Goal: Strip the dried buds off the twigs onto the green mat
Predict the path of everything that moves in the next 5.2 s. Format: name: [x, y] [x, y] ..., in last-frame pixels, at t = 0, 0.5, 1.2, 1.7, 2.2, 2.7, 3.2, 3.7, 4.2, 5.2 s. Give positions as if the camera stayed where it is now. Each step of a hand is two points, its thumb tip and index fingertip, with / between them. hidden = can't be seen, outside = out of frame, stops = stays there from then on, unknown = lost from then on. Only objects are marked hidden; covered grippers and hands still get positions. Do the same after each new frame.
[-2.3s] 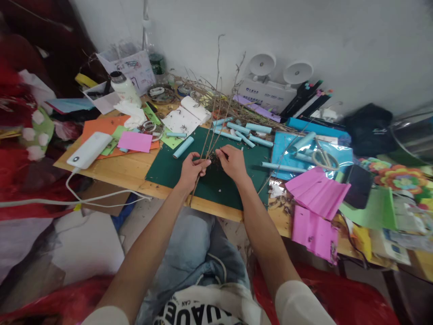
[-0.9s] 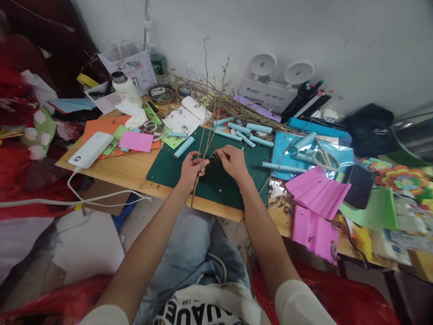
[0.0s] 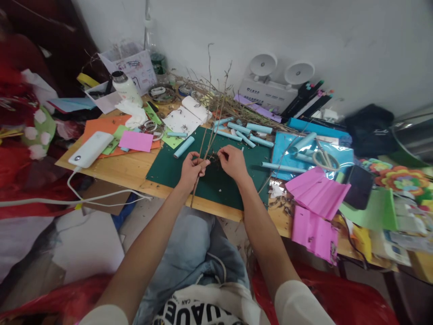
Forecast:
forked dried twig: [207, 142] [209, 143] [207, 141] [208, 144] [206, 144] [205, 143] [204, 141] [202, 142] [203, 144] [194, 153]
left hand: [211, 162]/[199, 157] [212, 162]/[199, 156] [212, 161]/[198, 156] [212, 162]/[198, 157] [211, 161]/[198, 157] [210, 159]/[198, 157] [211, 161]/[199, 157] [210, 160]/[199, 157] [210, 160]/[199, 156] [194, 173]/[193, 169]
right hand: [220, 153]/[218, 157] [213, 157]/[210, 160] [215, 156]/[212, 155] [212, 157]/[209, 160] [210, 160]/[208, 162] [211, 159]/[209, 162] [219, 152]/[218, 158] [210, 160]/[207, 159] [211, 160]/[208, 162] [218, 154]/[216, 156]

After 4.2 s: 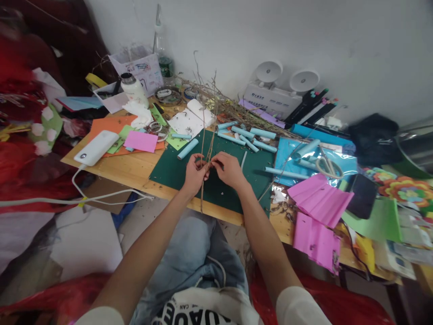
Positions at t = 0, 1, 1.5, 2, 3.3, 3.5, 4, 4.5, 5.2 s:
forked dried twig: [207, 146] [198, 156] [194, 181] [201, 179] [195, 178] [195, 177] [198, 178] stops
left hand: [214, 163]/[202, 158] [198, 175]/[197, 171] [181, 226]/[178, 230] [187, 221]/[185, 223] [185, 215]/[183, 217] stops
right hand: [214, 163]/[211, 165] [222, 157]/[219, 159] [225, 155]/[222, 150] [216, 159]/[213, 156] [215, 160]/[212, 162] [221, 158]/[216, 158] stops

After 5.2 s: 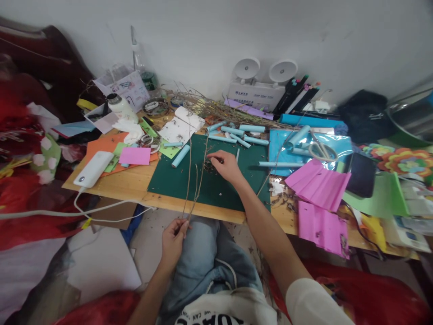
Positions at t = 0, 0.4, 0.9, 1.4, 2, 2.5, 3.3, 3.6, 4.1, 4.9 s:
right hand: [212, 158]/[207, 159] [205, 166]/[205, 169] [211, 163]/[208, 162] [209, 161]/[206, 155] [207, 163]/[204, 164] [215, 160]/[208, 162] [201, 174]/[201, 175] [203, 171]/[198, 173] [204, 172]/[198, 175] [217, 153]/[215, 146]

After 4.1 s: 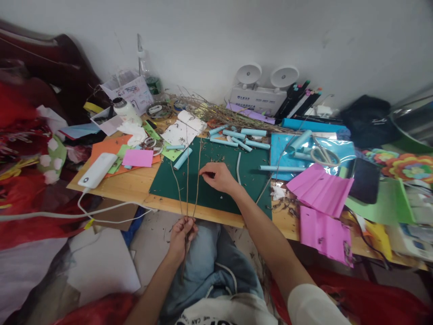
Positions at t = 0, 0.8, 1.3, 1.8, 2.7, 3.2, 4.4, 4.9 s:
forked dried twig: [190, 185] [195, 185] [199, 186] stops
right hand: [205, 174]/[199, 177] [218, 156]/[217, 150] [217, 157]/[213, 156] [222, 159]/[214, 159] [211, 164]/[209, 165] [221, 155]/[221, 142] [221, 154]/[217, 154] [226, 151]/[223, 153]

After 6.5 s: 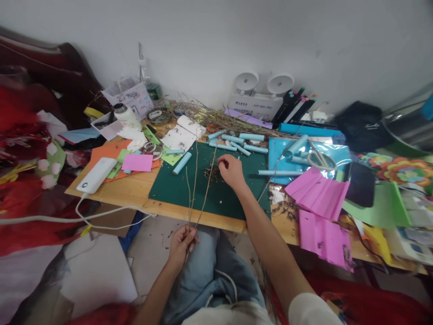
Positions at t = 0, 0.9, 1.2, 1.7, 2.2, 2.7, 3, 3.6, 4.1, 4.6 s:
forked dried twig: [198, 190] [198, 190] [197, 190] [199, 190] [204, 193] [198, 195] [202, 198] [205, 202] [204, 204] [193, 201]
left hand: [196, 229]/[194, 234] [196, 229]/[194, 234] [195, 229]/[194, 233] [196, 229]/[194, 234] [197, 232]/[194, 238] [186, 237]/[186, 240] [184, 241]/[184, 245] [182, 248]/[182, 248] [180, 250]/[181, 251] [176, 247]/[177, 251]
right hand: [220, 162]/[217, 163] [212, 167]/[211, 171] [213, 168]/[212, 172] [220, 157]/[217, 164] [221, 156]/[220, 164] [211, 167]/[214, 174] [216, 162]/[218, 171] [217, 161]/[220, 171] [215, 161]/[221, 171] [209, 165]/[218, 176]

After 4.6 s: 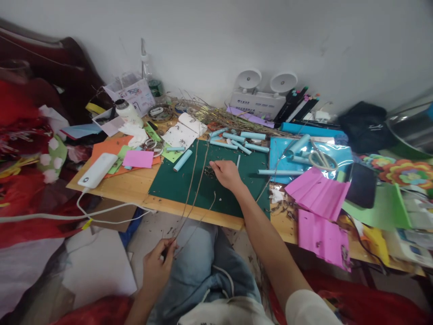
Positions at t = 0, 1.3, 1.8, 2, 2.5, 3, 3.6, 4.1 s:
forked dried twig: [193, 199] [198, 204] [199, 203] [200, 204] [200, 204] [203, 205] [197, 205] [194, 206]
left hand: [175, 244]/[176, 247] [179, 253]/[178, 259] [179, 254]/[179, 259] [179, 254]/[179, 260] [179, 253]/[179, 259] [180, 255]/[180, 260] [172, 258]/[172, 263] [171, 258]/[171, 263]
right hand: [210, 163]/[219, 175] [222, 157]/[221, 161] [218, 156]/[218, 160] [218, 156]/[221, 161] [206, 167]/[214, 173] [224, 150]/[224, 158] [218, 161]/[221, 163] [213, 159]/[217, 168]

